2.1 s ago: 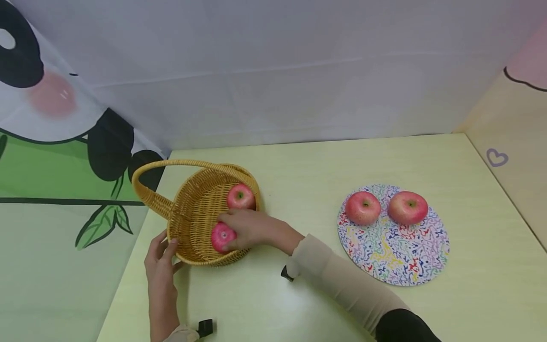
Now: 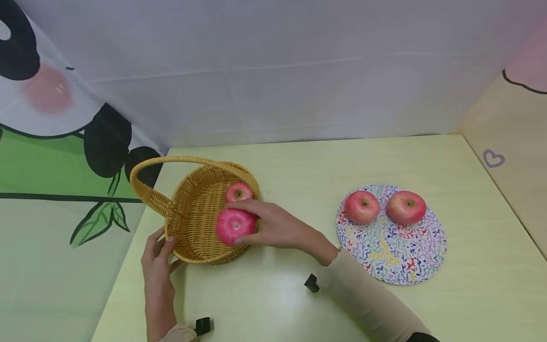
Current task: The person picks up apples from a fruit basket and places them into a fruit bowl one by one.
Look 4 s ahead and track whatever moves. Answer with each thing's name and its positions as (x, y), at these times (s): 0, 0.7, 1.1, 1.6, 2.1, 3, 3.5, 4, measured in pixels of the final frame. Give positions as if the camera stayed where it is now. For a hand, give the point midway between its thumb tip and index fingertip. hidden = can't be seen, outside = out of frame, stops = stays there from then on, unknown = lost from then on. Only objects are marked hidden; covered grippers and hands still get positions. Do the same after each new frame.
dark pink apple: (235, 227) (267, 229) (294, 224) (336, 225) (375, 228) (417, 244) stops
right hand: (225, 224) (255, 229) (283, 224) (327, 224) (367, 226) (409, 240) stops

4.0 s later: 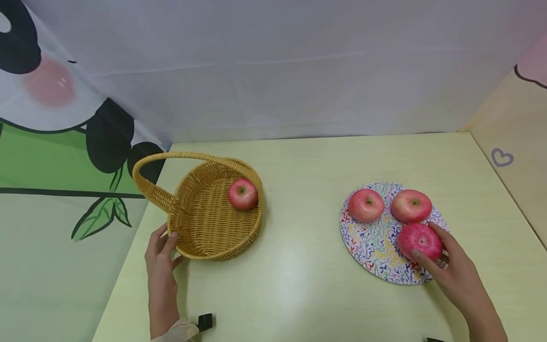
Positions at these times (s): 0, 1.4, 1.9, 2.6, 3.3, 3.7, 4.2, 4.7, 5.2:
right hand: (410, 237) (411, 235) (414, 231) (419, 225) (390, 222) (368, 220) (337, 216) (296, 214) (265, 213)

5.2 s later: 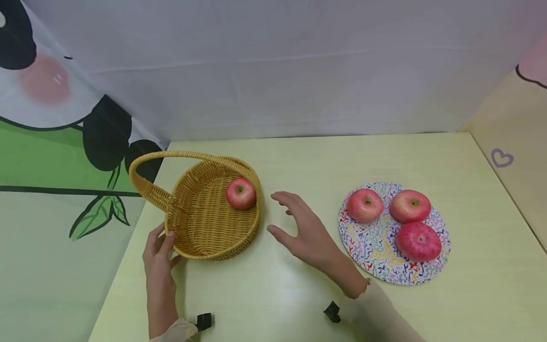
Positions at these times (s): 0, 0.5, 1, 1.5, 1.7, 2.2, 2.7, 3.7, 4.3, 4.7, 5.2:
light red apple with green stem: (241, 194) (241, 194) (241, 194) (241, 194) (241, 194) (239, 193) (232, 196) (226, 198) stops
right hand: (263, 213) (247, 210) (223, 214) (215, 197) (216, 194) (220, 198) (221, 199) (217, 200) (217, 196) stops

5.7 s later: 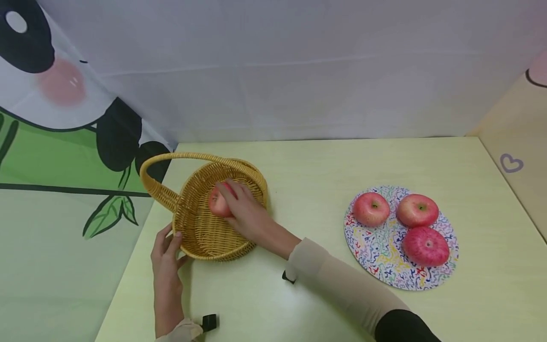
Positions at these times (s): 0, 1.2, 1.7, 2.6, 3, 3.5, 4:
light red apple with green stem: (224, 200) (249, 232) (284, 235) (359, 237) (374, 243) stops
right hand: (215, 201) (243, 235) (278, 238) (349, 236) (363, 242) stops

